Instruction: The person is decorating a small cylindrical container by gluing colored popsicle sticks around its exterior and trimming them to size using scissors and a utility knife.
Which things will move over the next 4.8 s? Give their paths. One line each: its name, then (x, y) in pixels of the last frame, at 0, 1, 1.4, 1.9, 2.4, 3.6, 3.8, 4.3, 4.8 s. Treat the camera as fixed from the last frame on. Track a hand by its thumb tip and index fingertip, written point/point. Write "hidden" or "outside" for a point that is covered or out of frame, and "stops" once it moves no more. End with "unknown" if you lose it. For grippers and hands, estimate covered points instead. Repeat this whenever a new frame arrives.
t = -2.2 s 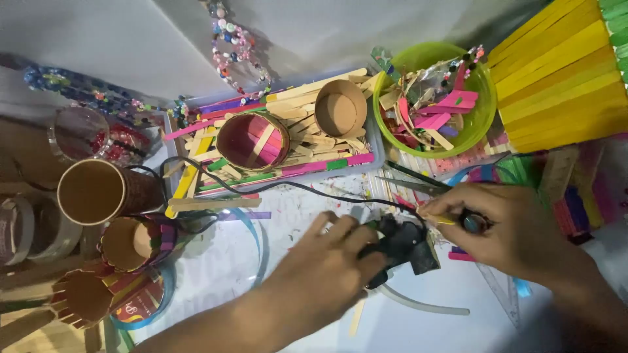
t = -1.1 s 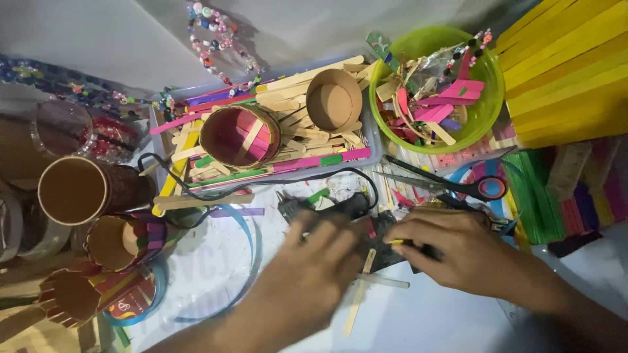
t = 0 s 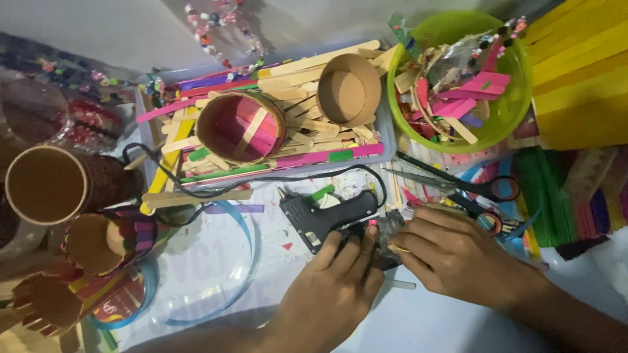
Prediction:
black hot glue gun: (322, 216) (322, 216) (322, 216) (322, 216) (322, 216) (322, 216) (322, 216) (340, 229) (313, 230)
short yellow popsicle stick: (397, 248) (397, 248) (400, 249) (394, 251) (393, 251) (433, 290) (425, 281) hidden hidden
left hand: (374, 272)/(364, 266) (378, 273)/(370, 265) (376, 270)/(372, 258) (380, 271)/(366, 267) (380, 270)/(368, 270) (426, 312)/(429, 297) (413, 293)/(413, 288) (279, 277)/(292, 268) (240, 173)/(242, 159)
right hand: (393, 245)/(392, 240) (388, 245)/(392, 249) (392, 245)/(398, 250) (387, 249)/(384, 244) (389, 247)/(386, 244) (434, 292)/(426, 305) (419, 285)/(425, 297) (375, 250)/(366, 207) (343, 220)/(317, 204)

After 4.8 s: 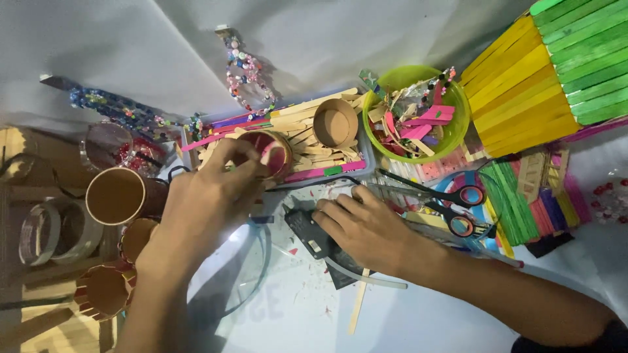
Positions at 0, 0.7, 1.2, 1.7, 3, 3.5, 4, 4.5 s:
black hot glue gun: (314, 233) (478, 199) (461, 241) (456, 250) (452, 257) (448, 262) (447, 268) (442, 269)
paper cup decorated with colored stick stripes: (263, 155) (344, 203) (350, 217) (349, 216) (349, 219) stops
left hand: (256, 182)/(259, 171) (327, 204)/(338, 190) (331, 224)/(351, 213) (331, 220)/(339, 216) (332, 223)/(350, 215) (334, 223)/(355, 210) (334, 224)/(353, 214) (332, 227)/(351, 219)
right hand: (339, 225)/(317, 212) (472, 228)/(433, 174) (447, 270)/(414, 231) (436, 289)/(430, 237) (430, 298)/(450, 250) (428, 305)/(446, 255) (432, 312)/(454, 261) (426, 313)/(451, 265)

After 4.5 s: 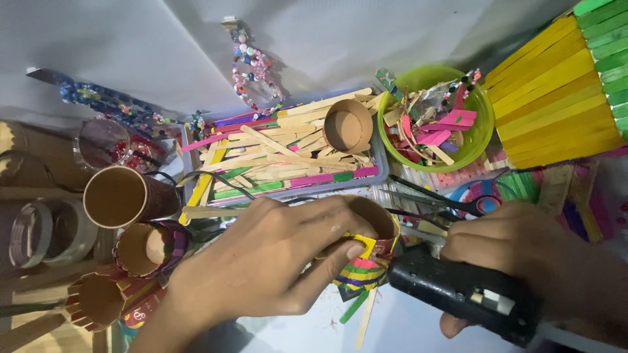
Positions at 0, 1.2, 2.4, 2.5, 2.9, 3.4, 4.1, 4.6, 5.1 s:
black hot glue gun: (461, 291) (462, 293) (469, 287) (466, 285) (471, 265) (473, 279) (467, 290) (468, 297) (477, 290)
left hand: (348, 250)/(369, 240) (349, 252)/(369, 242) (351, 252)/(371, 242) (352, 249)/(369, 242) (351, 248)/(368, 237) (355, 247)/(375, 236) (356, 249)/(348, 238) stops
right hand: (441, 336)/(469, 285) (452, 346)/(472, 286) (454, 341)/(471, 281) (455, 340)/(461, 279) (461, 309)/(466, 264) (461, 328)/(469, 274) (452, 344)/(469, 287) (452, 352)/(468, 286) (457, 344)/(463, 281)

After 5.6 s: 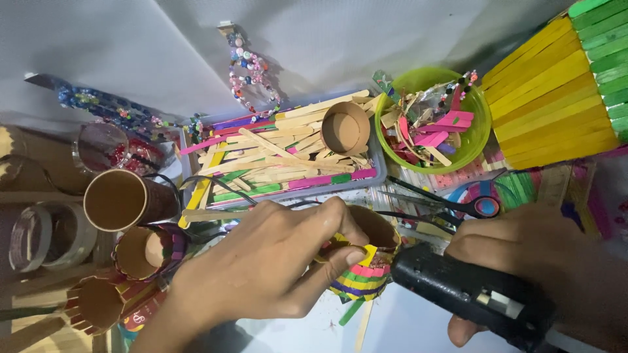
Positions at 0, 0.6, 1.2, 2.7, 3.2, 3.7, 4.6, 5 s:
right hand: (445, 345)/(473, 288) outside/(475, 294) outside/(471, 297) (459, 343)/(472, 287) (457, 351)/(478, 289) (460, 341)/(465, 280) (456, 349)/(476, 290) (459, 352)/(478, 290)

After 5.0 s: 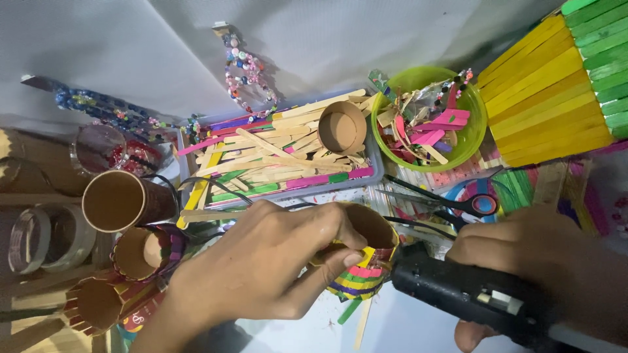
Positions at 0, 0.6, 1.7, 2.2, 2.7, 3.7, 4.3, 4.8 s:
black hot glue gun: (469, 292) (501, 281) (387, 262) (388, 264) (393, 269) (393, 269) hidden hidden
paper cup decorated with colored stick stripes: (360, 252) (358, 251) (318, 197) (356, 210) (356, 226) (366, 233) (372, 239) (374, 241)
short yellow popsicle stick: hidden hidden hidden hidden (480, 213) (426, 206) (404, 224) (406, 233)
left hand: (349, 254)/(340, 249) (349, 252)/(340, 249) (321, 209)/(311, 160) (341, 234)/(357, 157) (338, 236)/(366, 220) (355, 242)/(366, 224) (362, 246)/(377, 230) (362, 249)/(378, 233)
right hand: (457, 349)/(475, 287) (478, 332)/(463, 268) (423, 275)/(385, 247) (340, 265)/(335, 251) (516, 220)/(512, 204) (420, 226)/(428, 204) (407, 226)/(406, 207) (411, 233)/(403, 225)

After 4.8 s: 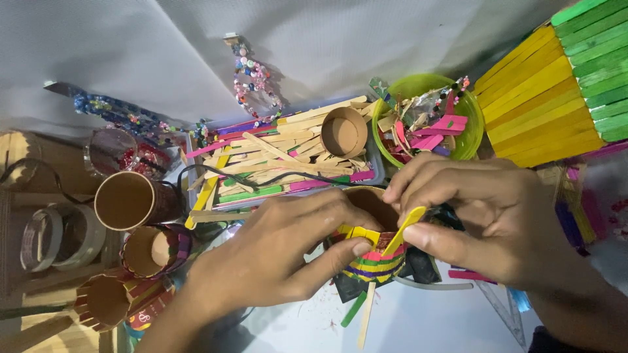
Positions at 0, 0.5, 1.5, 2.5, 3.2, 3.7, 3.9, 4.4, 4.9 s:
short yellow popsicle stick: (403, 230) (398, 232) (393, 230) (394, 232) (394, 230) (396, 226) (395, 227) (398, 226) (395, 220)
left hand: (362, 245)/(377, 230) (364, 245)/(379, 235) (364, 250)/(378, 235) (364, 253)/(375, 235) (364, 253)/(373, 236) (364, 250)/(348, 220) (363, 252)/(345, 225) (366, 250)/(348, 226) (369, 248)/(355, 217)
right hand: (407, 230)/(401, 222) (402, 231)/(401, 225) (394, 226)/(399, 228) (394, 228)/(399, 232) (395, 235)/(399, 233) (382, 250)/(380, 238) (385, 265)/(369, 238) (385, 250)/(377, 237) (383, 248)/(368, 234)

